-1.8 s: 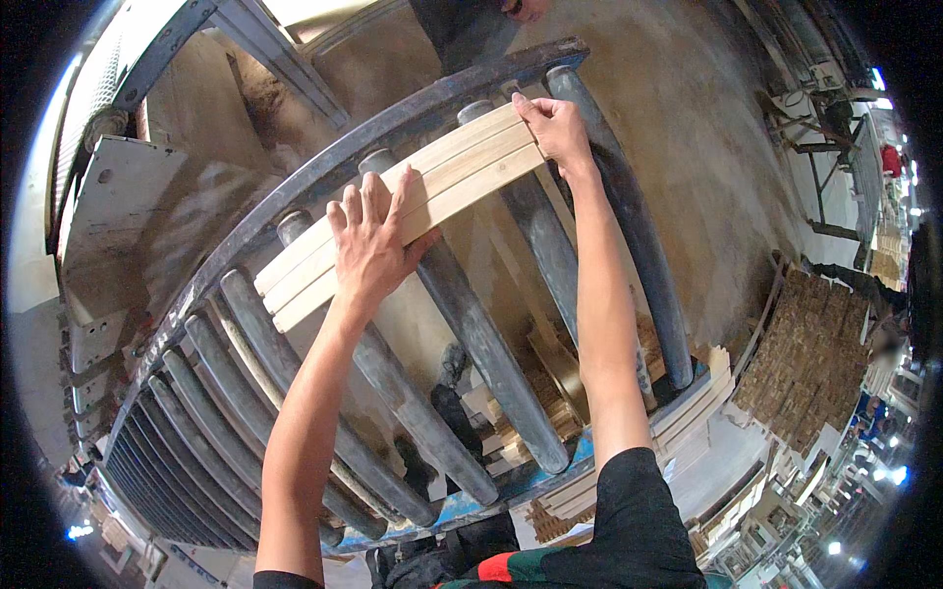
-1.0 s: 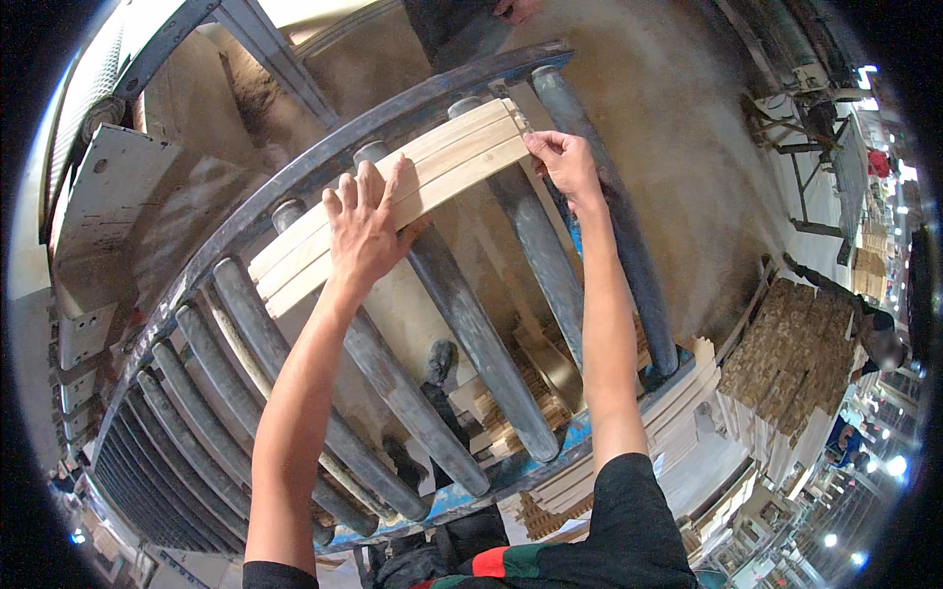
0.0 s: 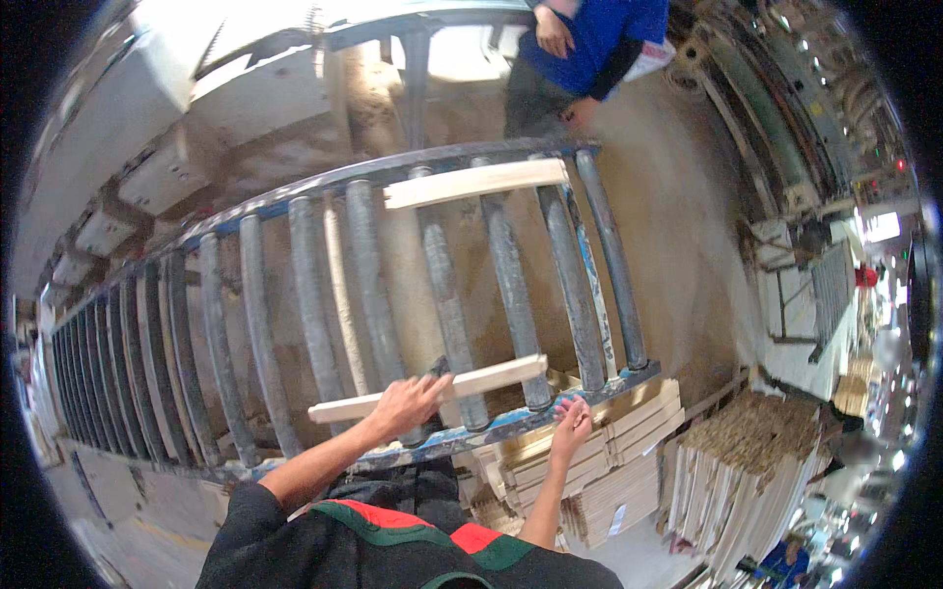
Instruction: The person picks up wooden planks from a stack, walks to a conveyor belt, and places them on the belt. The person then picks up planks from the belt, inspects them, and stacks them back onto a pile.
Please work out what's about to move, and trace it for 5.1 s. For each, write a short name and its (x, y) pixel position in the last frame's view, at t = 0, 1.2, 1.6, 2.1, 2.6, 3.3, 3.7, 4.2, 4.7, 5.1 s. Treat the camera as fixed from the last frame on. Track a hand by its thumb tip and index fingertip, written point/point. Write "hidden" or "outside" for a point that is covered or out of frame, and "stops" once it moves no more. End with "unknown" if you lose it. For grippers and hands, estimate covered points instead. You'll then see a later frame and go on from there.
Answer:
light wooden plank: (430, 390) (247, 526) outside outside outside outside outside outside hidden hidden
left hand: (439, 405)/(448, 375) outside/(232, 579) outside outside outside outside outside unknown
right hand: (577, 402)/(574, 397) (244, 397)/(262, 409) (227, 521)/(238, 520) outside outside outside outside outside (152, 585)/(157, 587) (106, 543)/(110, 543)

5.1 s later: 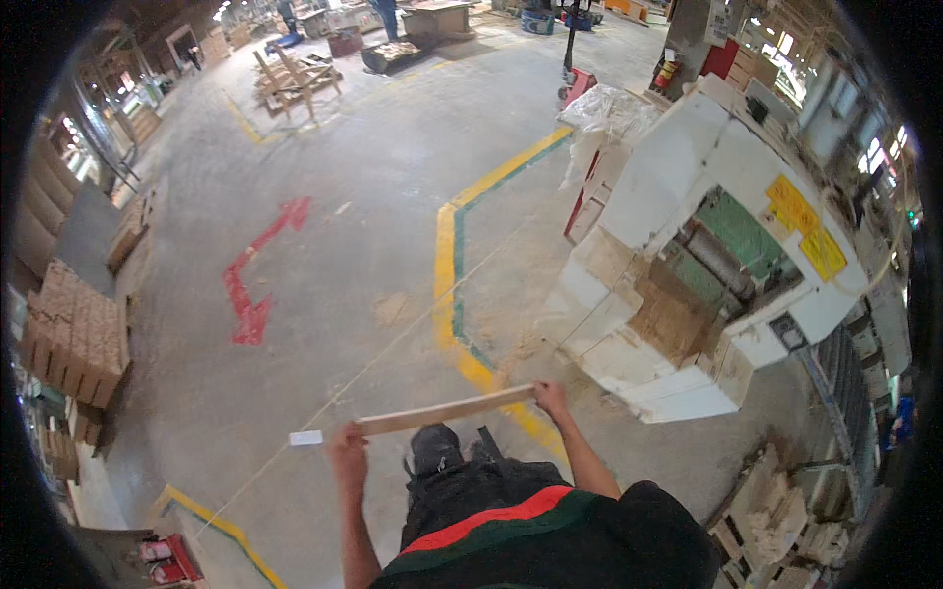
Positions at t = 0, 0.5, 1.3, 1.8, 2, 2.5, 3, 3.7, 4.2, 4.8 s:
light wooden plank: (446, 411) (419, 202) (492, 82) (538, 57) (558, 54) (602, 55) (647, 67) (685, 125) (673, 141) (665, 143)
left hand: (353, 429)/(360, 429) (355, 172)/(356, 184) (451, 63)/(451, 72) (521, 34)/(520, 38) (548, 31)/(546, 35) (593, 40)/(592, 41) (648, 66)/(648, 69) (661, 94)/(659, 97) (662, 118)/(662, 119) (662, 137)/(659, 136)
right hand: (533, 382)/(534, 391) (496, 234)/(499, 249) (539, 108)/(541, 118) (563, 93)/(559, 100) (572, 91)/(569, 95) (612, 80)/(609, 86) (638, 73)/(641, 80) (677, 127)/(680, 135) (665, 142)/(665, 149) (656, 140)/(655, 144)

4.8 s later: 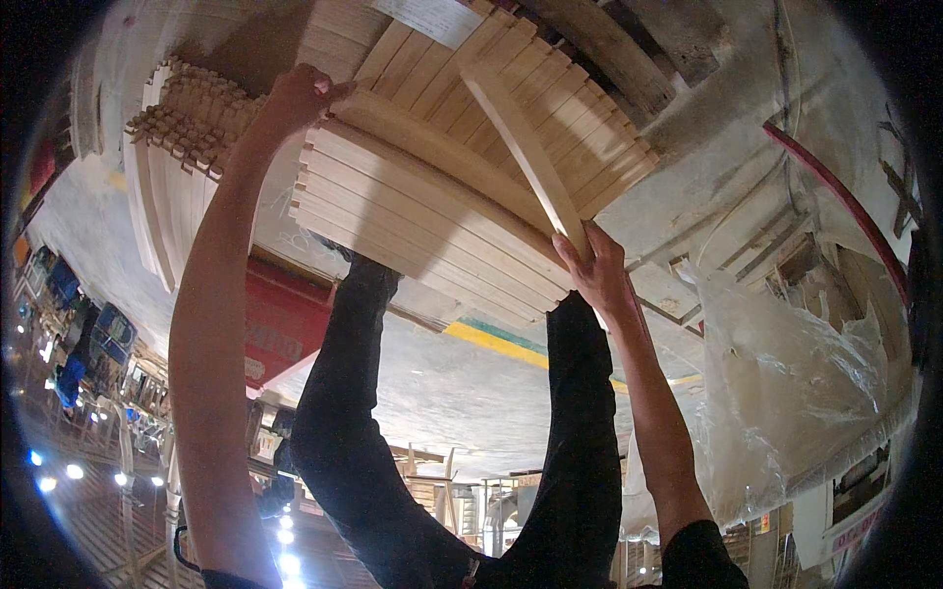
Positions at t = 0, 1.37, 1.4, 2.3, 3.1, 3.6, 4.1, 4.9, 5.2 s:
light wooden plank: (525, 150) (432, 159) (435, 157) (480, 175) (475, 167) (447, 165) stops
left hand: (357, 98)/(333, 99) (339, 112)/(340, 102) (340, 112)/(340, 103) (343, 86)/(342, 83) (357, 88)/(350, 93) (328, 99)/(335, 107) (291, 110)/(309, 119) (272, 147)/(288, 144) (274, 293)/(286, 272)
right hand: (559, 236)/(571, 225) (512, 222)/(517, 196) (512, 223)/(518, 196) (584, 239)/(572, 237) (600, 247)/(570, 236) (586, 255)/(555, 244) (582, 264)/(549, 252) (595, 270)/(566, 258) (591, 291)/(563, 291)

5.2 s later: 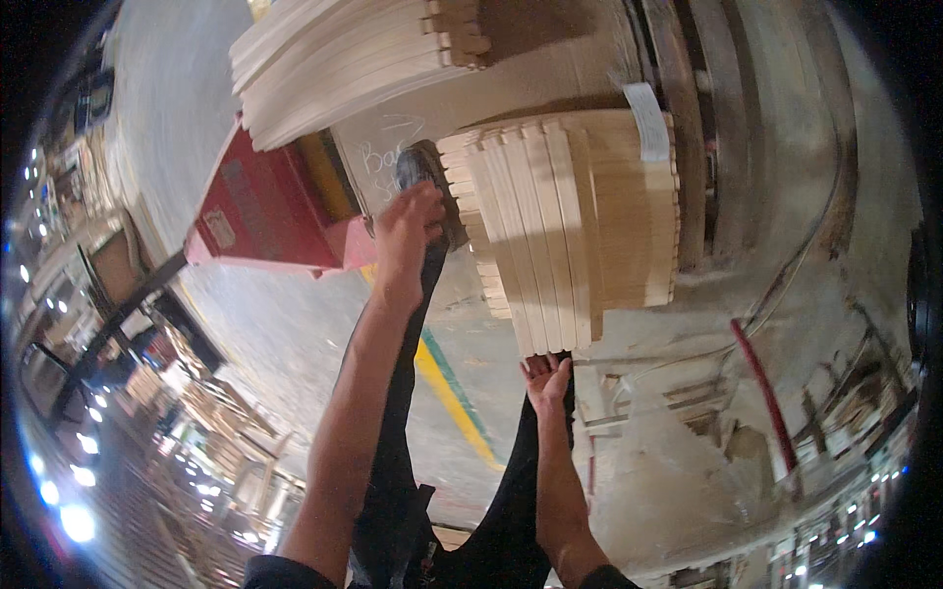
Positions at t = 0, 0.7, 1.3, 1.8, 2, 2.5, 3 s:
left hand: (427, 192)/(431, 185) (421, 200)/(435, 193) (431, 200)/(443, 194) (448, 201)/(461, 193) (450, 197)/(462, 187) (439, 188)/(452, 178) (434, 185)/(448, 177)
right hand: (572, 358)/(545, 348) (554, 358)/(547, 353) (549, 355)/(542, 356) (551, 352)/(544, 354) stops

